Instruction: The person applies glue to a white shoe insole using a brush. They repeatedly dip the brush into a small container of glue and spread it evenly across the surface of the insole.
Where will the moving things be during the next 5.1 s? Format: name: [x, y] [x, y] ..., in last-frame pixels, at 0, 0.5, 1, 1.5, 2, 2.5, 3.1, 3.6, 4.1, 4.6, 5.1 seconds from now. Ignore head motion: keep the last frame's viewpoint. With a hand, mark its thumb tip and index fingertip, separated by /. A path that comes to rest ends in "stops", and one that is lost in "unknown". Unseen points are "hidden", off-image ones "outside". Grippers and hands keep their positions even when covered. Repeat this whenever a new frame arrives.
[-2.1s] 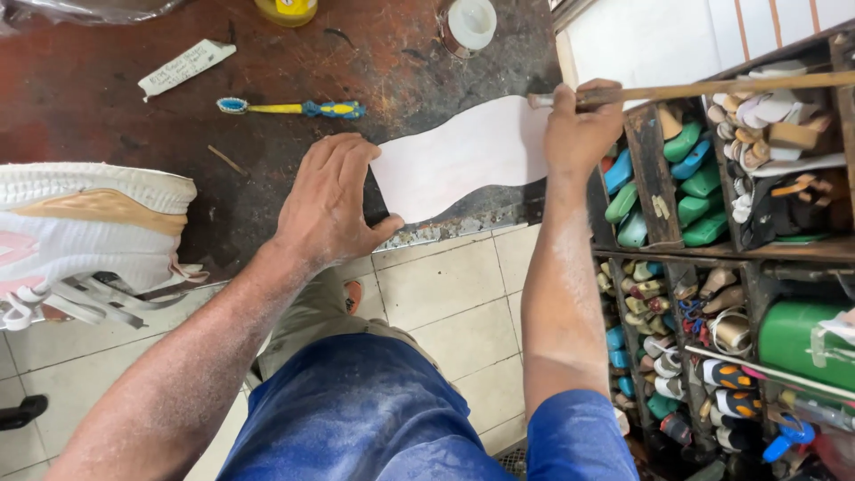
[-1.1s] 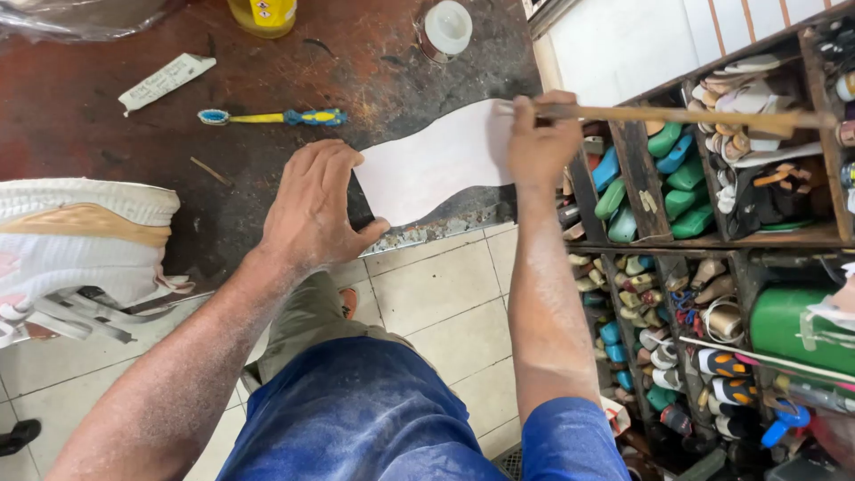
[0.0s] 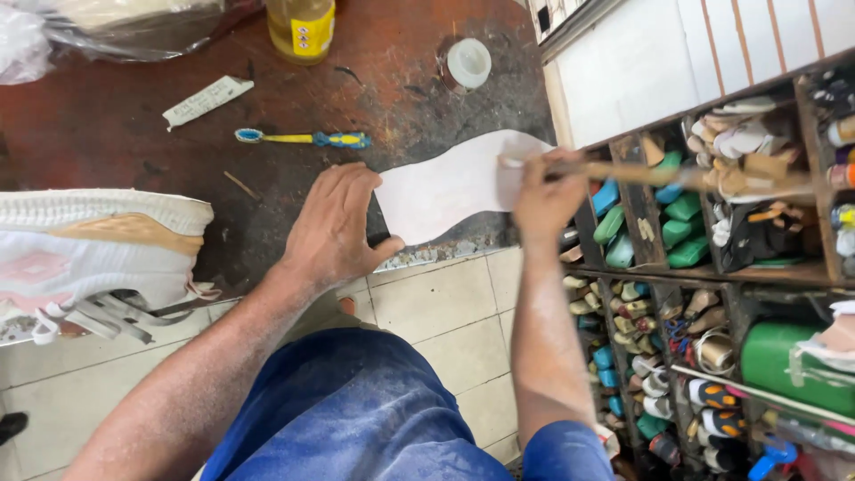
long wooden-handled glue brush: [661, 175] [647, 28] [622, 54] [611, 176] [593, 194] [596, 149] [563, 125] [592, 115] [587, 144] [563, 129] [542, 100]
left hand: [395, 241]/[379, 180] [396, 241]/[376, 174] [390, 235]/[376, 169] [388, 237]/[375, 172] [387, 240]/[370, 172] [384, 237]/[368, 170] [386, 240]/[364, 165] [384, 240]/[367, 170] [384, 239]/[368, 173] [388, 237]/[368, 167] [388, 240]/[367, 164]
right hand: [512, 167]/[525, 161] [504, 55]/[508, 42] [519, 54]/[535, 47] [503, 148]/[503, 157] [448, 171]/[463, 169] [462, 154]/[474, 155] [430, 161]/[444, 159] [467, 152]/[479, 152] [443, 170]/[455, 169] [405, 173]/[419, 169] [393, 180]/[408, 173]

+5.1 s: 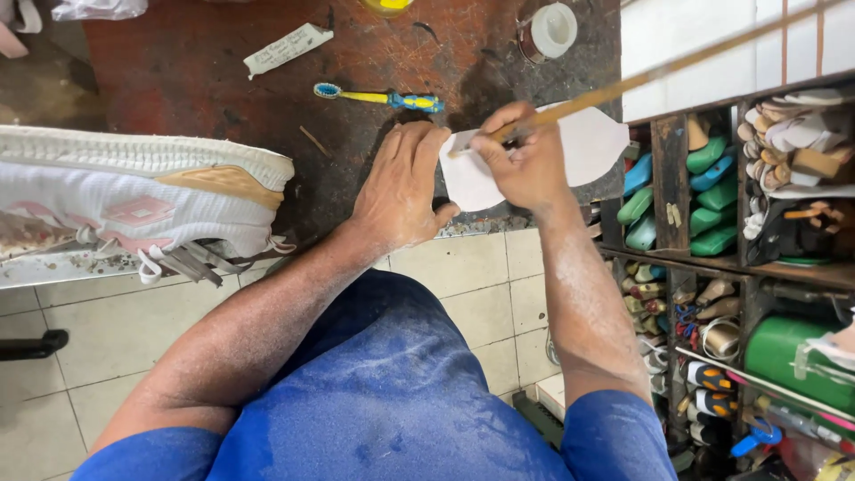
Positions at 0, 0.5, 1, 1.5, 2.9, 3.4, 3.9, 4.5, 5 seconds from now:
long wooden-handled glue brush: [644, 77] [637, 92] [720, 163] [725, 112] [770, 30] [701, 138] [661, 147] [596, 130] [660, 234]
left hand: [452, 207]/[448, 129] [442, 202]/[448, 130] [452, 203]/[449, 132] [452, 205]/[450, 134] [440, 204]/[450, 133] [443, 208]/[451, 137] [445, 208]/[452, 150] [441, 217]/[450, 149] [428, 203]/[442, 148]
right hand: [468, 147]/[484, 141] [494, 172]/[509, 165] [577, 106]/[592, 112] [563, 110]/[573, 112] [622, 17]/[643, 10] [631, 120]/[606, 136] [512, 173]/[527, 175] [488, 170]/[505, 172] [528, 189]/[547, 200]

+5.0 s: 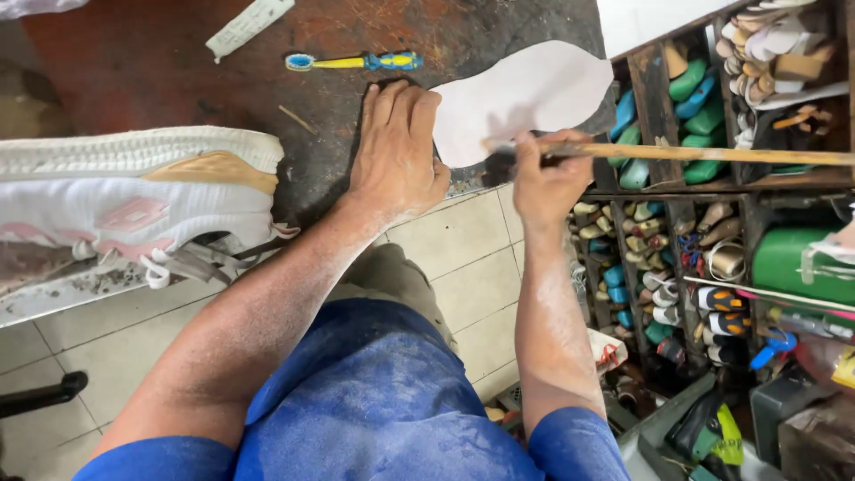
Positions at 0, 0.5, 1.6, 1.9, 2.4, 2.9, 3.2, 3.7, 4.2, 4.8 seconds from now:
long wooden-handled glue brush: [671, 152] [704, 174] [642, 75] [635, 72] [639, 54] [695, 61] [659, 55] [597, 35] [640, 41] [649, 41]
left hand: [430, 166]/[436, 103] [444, 169]/[448, 96] [436, 173]/[444, 95] [426, 164]/[437, 91] [446, 167]/[443, 98] stops
right hand: [528, 133]/[549, 141] [571, 120]/[586, 130] [475, 99]/[500, 98] [460, 98]/[482, 97] [487, 145]/[502, 131] [554, 98]/[570, 93] [497, 92]/[514, 89] [465, 85]/[481, 92] [459, 108]/[481, 100] [507, 123]/[524, 113]

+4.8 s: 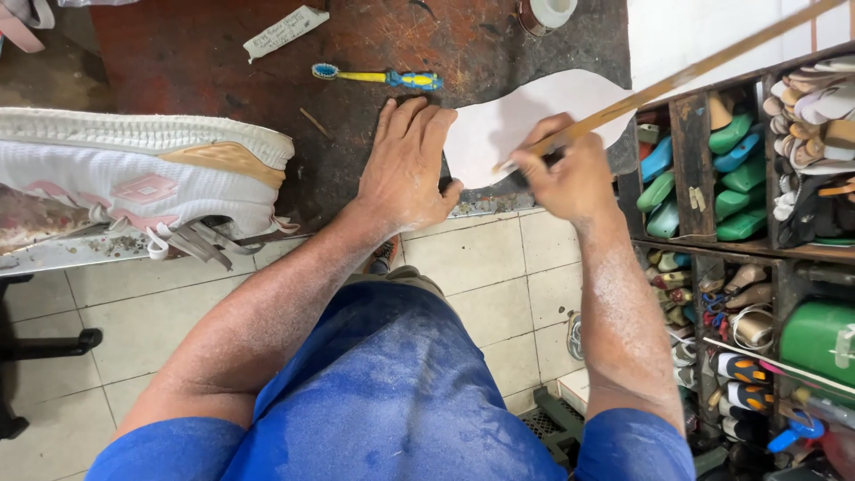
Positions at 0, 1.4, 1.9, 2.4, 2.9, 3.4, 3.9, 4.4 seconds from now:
long wooden-handled glue brush: [661, 87] [619, 78] [695, 222] [750, 210] [636, 260] [655, 154] outside outside
right hand: [513, 150]/[532, 142] [505, 108]/[520, 110] [556, 148]/[571, 155] [608, 145]/[617, 160] [521, 164]/[531, 174] [513, 141]/[526, 142] outside outside

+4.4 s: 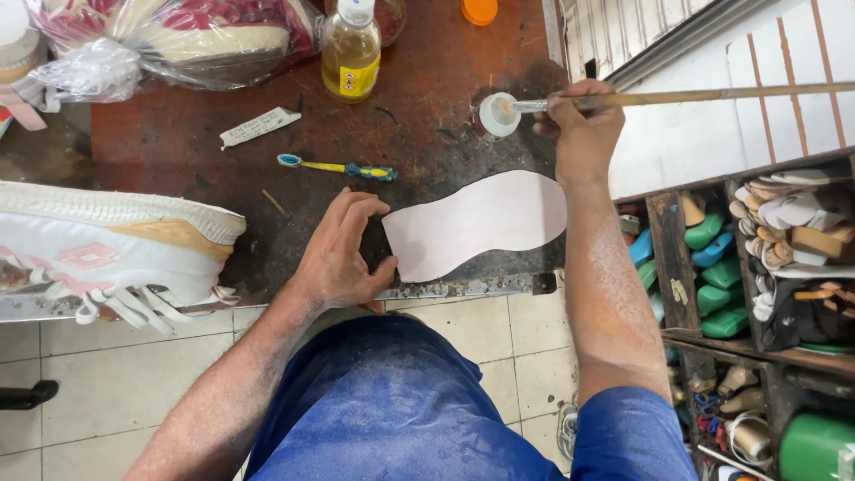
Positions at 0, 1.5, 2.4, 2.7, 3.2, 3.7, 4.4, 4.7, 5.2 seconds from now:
long wooden-handled glue brush: [679, 96] [690, 228] [690, 294] [560, 373] [637, 320] [733, 273] [721, 244] [725, 217] [701, 280]
left hand: [388, 258]/[387, 209] [403, 285]/[408, 212] stops
right hand: [552, 101]/[567, 95] [569, 206]/[572, 210] [567, 244]/[575, 250] [455, 266]/[466, 274] [505, 257]/[505, 260] [594, 219]/[603, 224] [581, 210]/[592, 214] [595, 184]/[608, 188] [583, 216]/[594, 222]

